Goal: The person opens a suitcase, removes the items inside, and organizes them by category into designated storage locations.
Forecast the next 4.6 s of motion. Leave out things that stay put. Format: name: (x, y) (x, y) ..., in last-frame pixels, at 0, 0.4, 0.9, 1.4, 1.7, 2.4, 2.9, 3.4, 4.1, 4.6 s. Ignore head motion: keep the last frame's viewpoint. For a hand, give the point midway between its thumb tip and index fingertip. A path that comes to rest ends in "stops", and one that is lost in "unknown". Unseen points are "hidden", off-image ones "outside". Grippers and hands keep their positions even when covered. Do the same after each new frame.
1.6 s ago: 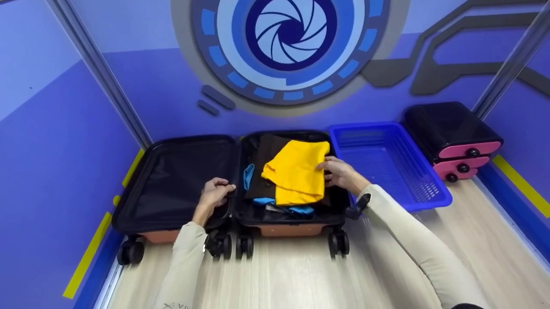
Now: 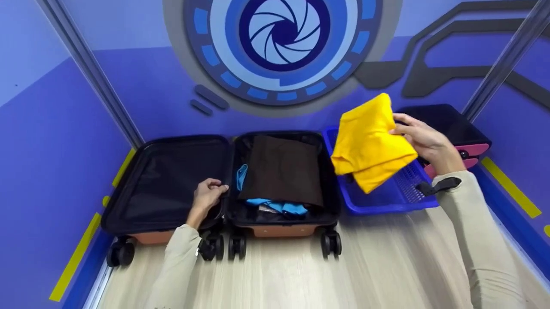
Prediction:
folded yellow garment: (371, 143) (374, 179) stops
right hand: (389, 128) (391, 173) (395, 191) (395, 184) (389, 176) (353, 163) (325, 173) (314, 183) (312, 182) (312, 177)

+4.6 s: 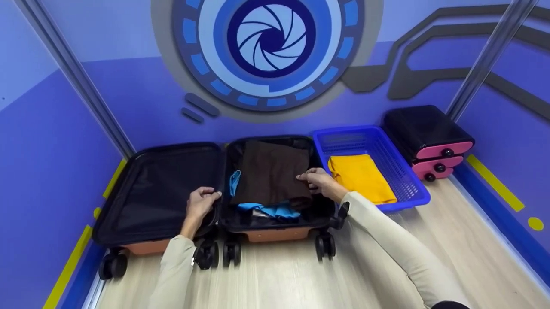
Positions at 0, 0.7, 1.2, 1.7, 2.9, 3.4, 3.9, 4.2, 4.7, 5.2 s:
folded dark brown garment: (273, 173) (274, 171) (282, 164) (326, 144) (362, 177) stops
right hand: (304, 180) (302, 167) (310, 150) (345, 125) (391, 187) (394, 183) (390, 182) (375, 168) (343, 161) (309, 177)

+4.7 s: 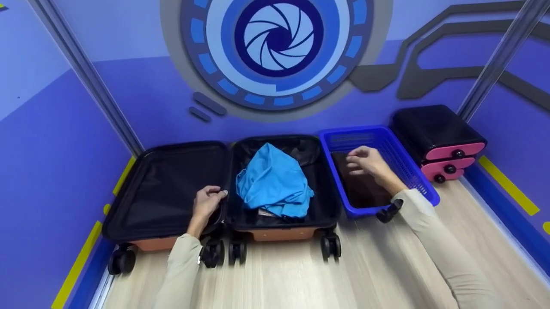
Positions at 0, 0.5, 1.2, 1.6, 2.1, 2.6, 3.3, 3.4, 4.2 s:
light blue garment: (274, 182) (274, 182) (273, 181) (270, 181) (281, 167) (330, 138) (396, 136) (382, 153) (367, 176)
right hand: (350, 161) (315, 177) (300, 189) (294, 185) (306, 156) (351, 123) (415, 119) (400, 135) (384, 162)

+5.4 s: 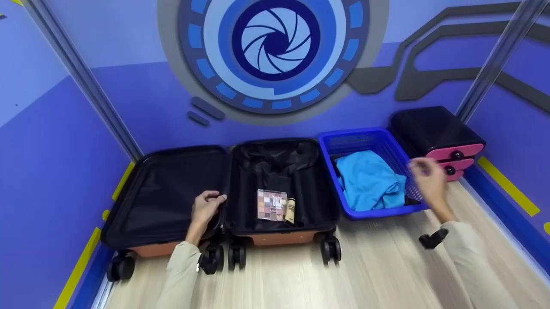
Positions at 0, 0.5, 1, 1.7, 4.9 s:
black and pink drawer organizer: (438, 141) (438, 141) (438, 141) (440, 137) (501, 237)
right hand: (411, 167) (446, 156) unknown

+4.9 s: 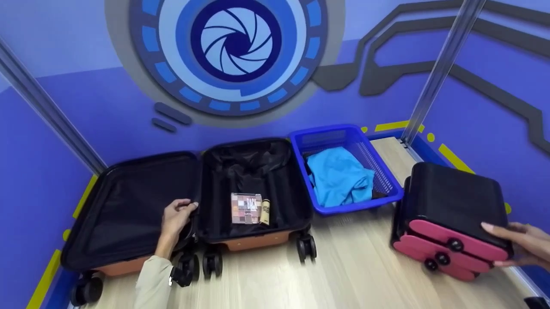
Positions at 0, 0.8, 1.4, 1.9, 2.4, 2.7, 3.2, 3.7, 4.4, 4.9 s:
black and pink drawer organizer: (450, 218) (447, 222) (447, 222) (441, 227) (425, 233) (415, 236) (405, 239) stops
pink drawer with black knob: (457, 241) (457, 241) (457, 241) (457, 241) (457, 241) (457, 241) (457, 241) (457, 241) (457, 241) (348, 246)
left hand: (199, 205) (199, 205) (198, 205) (198, 205) (198, 204) (198, 205) (198, 206) (213, 201) (325, 246) (330, 247)

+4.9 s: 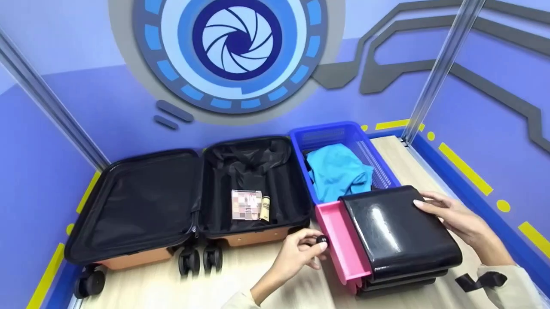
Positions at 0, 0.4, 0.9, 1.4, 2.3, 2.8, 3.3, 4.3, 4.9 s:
eyeshadow palette: (247, 204) (247, 204) (247, 204) (247, 204) (247, 204) (247, 204) (247, 204) (246, 205) (239, 194)
left hand: (327, 243) (316, 245) (319, 244) (321, 242) (271, 216) (220, 193) (217, 193) (238, 205) (231, 198)

